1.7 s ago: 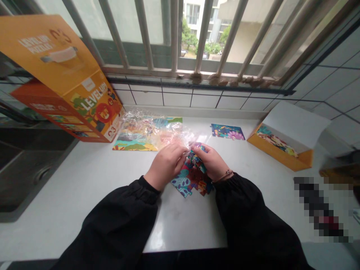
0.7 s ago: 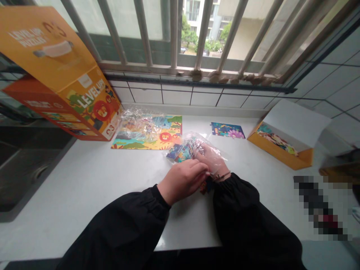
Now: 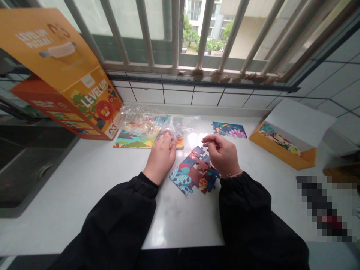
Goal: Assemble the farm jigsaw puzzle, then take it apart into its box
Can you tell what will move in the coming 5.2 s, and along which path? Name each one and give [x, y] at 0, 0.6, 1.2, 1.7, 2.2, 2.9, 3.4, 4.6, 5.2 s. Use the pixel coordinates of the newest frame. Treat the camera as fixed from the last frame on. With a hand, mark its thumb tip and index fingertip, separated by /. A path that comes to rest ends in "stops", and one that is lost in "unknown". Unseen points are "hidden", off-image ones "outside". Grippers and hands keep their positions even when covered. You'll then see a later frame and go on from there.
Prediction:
bunch of colorful jigsaw pieces: [191, 169] [192, 167] [193, 160] [197, 150] [192, 153] [193, 154] [191, 156] [177, 158] [173, 151]
left hand: [174, 145]/[176, 140] [186, 153]/[181, 135] [192, 171]/[185, 160] [193, 159]/[188, 161] [194, 154]/[190, 151] [190, 167]/[184, 160] [180, 180]/[179, 169] [181, 151]/[177, 147] [178, 148]/[171, 141]
right hand: [209, 143]/[203, 141] [194, 159]/[197, 152] [191, 160]/[193, 149] [199, 145]/[203, 136] [194, 145]/[195, 149] [190, 151]/[194, 155] [190, 153]/[195, 156] [185, 157]/[189, 154] [187, 178]/[187, 167]

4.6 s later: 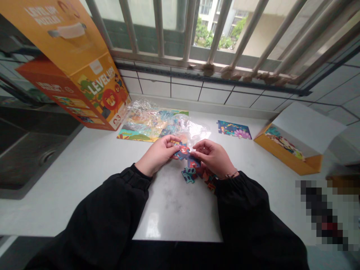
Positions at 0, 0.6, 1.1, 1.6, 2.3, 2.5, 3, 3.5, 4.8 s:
bunch of colorful jigsaw pieces: [183, 152] [179, 146] [185, 154] [182, 150] [182, 151] [181, 151] [182, 151] [187, 154] [191, 156]
left hand: [185, 147]/[181, 142] [183, 143]/[176, 136] [185, 146]/[184, 146] [189, 150]/[184, 143] [187, 149]/[184, 145] [186, 148]/[183, 144] [186, 149]/[183, 144] [189, 143]/[188, 147] [199, 155]/[193, 149]
right hand: [190, 153]/[193, 150] [189, 174]/[190, 163] [192, 155]/[194, 154] [194, 170]/[195, 156] [198, 160]/[196, 155] [196, 169]/[194, 154] [199, 165]/[200, 162] [193, 146]/[199, 147] [191, 147]/[195, 151]

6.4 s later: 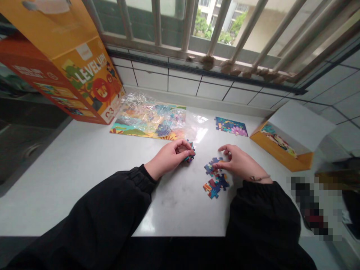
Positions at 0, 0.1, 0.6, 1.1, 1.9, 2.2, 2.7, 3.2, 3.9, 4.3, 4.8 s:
clear plastic zip bag: [183, 124] [183, 124] [183, 124] [183, 124] [183, 124] [183, 124] [183, 124] [183, 124] [189, 138] [201, 154] [204, 150]
bunch of colorful jigsaw pieces: [187, 151] [188, 152] [188, 152] [187, 152] [189, 153] [192, 151] [195, 149] [212, 142] [206, 145] [203, 150] [199, 146]
left hand: [194, 153]/[191, 151] [193, 152]/[191, 151] [192, 151]/[191, 150] [193, 153]/[192, 150] [191, 147]/[191, 148] [194, 151]/[192, 147] [197, 154]/[193, 146] [196, 149]/[196, 143] [206, 169]/[217, 166] [220, 198]/[232, 193] [216, 195]/[223, 193]
right hand: [214, 164]/[219, 152] [216, 172]/[216, 156] [211, 166]/[213, 157] [205, 164]/[208, 156] [203, 152]/[213, 144] [195, 152]/[197, 148] [195, 150]/[194, 146] [213, 136]/[206, 137] [205, 145]/[199, 139] [208, 140]/[201, 133] [202, 143]/[206, 138]

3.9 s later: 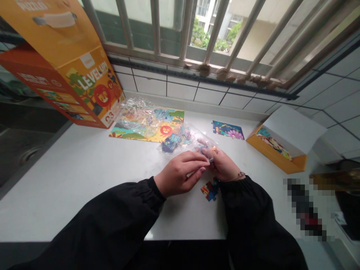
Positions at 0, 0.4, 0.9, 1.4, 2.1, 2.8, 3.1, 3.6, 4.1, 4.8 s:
clear plastic zip bag: [187, 142] [198, 157] [201, 153] [193, 143] [185, 134] stops
orange and navy jigsaw pieces: [210, 190] [210, 190] [210, 190] [210, 190] [210, 190] [195, 159] [193, 161] [198, 160] [197, 162] [196, 165]
left hand: [203, 171]/[213, 169] [217, 200]/[228, 195] [213, 197]/[220, 195] [208, 178]/[205, 177] [201, 170]/[208, 154] [196, 168]/[200, 164] [194, 167]/[197, 160] [194, 163]/[202, 159] [195, 158]/[198, 155] [188, 148]/[183, 149]

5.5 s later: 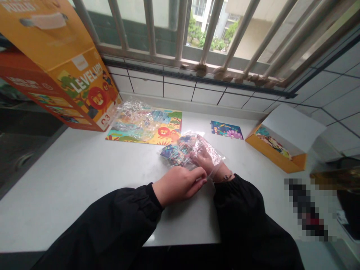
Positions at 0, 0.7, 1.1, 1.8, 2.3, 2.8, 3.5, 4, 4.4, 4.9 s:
clear plastic zip bag: [191, 154] [187, 129] [190, 130] [184, 124] stops
blue jigsaw section with pink flower: [227, 130] [227, 130] [227, 130] [226, 131] [223, 137] [213, 171] [202, 169] [197, 170] [190, 168] [181, 167]
left hand: [204, 182]/[202, 181] [187, 155]/[187, 135] [185, 153]/[189, 143] [195, 163]/[195, 150] [186, 152]/[183, 139] [194, 157]/[196, 154] [192, 155]/[190, 159] [199, 166]/[194, 170] [193, 165]/[189, 161] [186, 162]/[184, 160]
right hand: [188, 150]/[187, 136] [178, 131]/[183, 116] [185, 148]/[177, 140] [210, 135]/[215, 127] [212, 151]/[213, 143] [209, 192]/[210, 186] [207, 193]/[209, 191] [201, 195]/[203, 194] [206, 150]/[206, 150] [190, 149]/[192, 154]

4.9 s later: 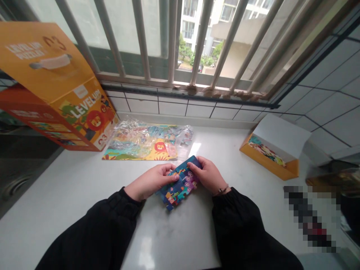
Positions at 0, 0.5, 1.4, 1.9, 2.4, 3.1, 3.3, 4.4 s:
blue jigsaw section with pink flower: [180, 182] [186, 170] [183, 166] [183, 167] [186, 165] [185, 165] [188, 164] [187, 167]
left hand: [184, 178]/[182, 175] [178, 170]/[181, 166] [179, 166]/[179, 160] [176, 164]/[178, 160] [173, 159]/[174, 159] [172, 156]/[169, 163] [170, 155]/[167, 160] [185, 167]/[182, 163]
right hand: [188, 163]/[190, 168] [197, 155]/[198, 159] [195, 156]/[195, 157] [191, 159]/[190, 162] [194, 157]/[194, 158] [194, 158]/[193, 158] [196, 155]/[195, 156] [191, 158]/[193, 160]

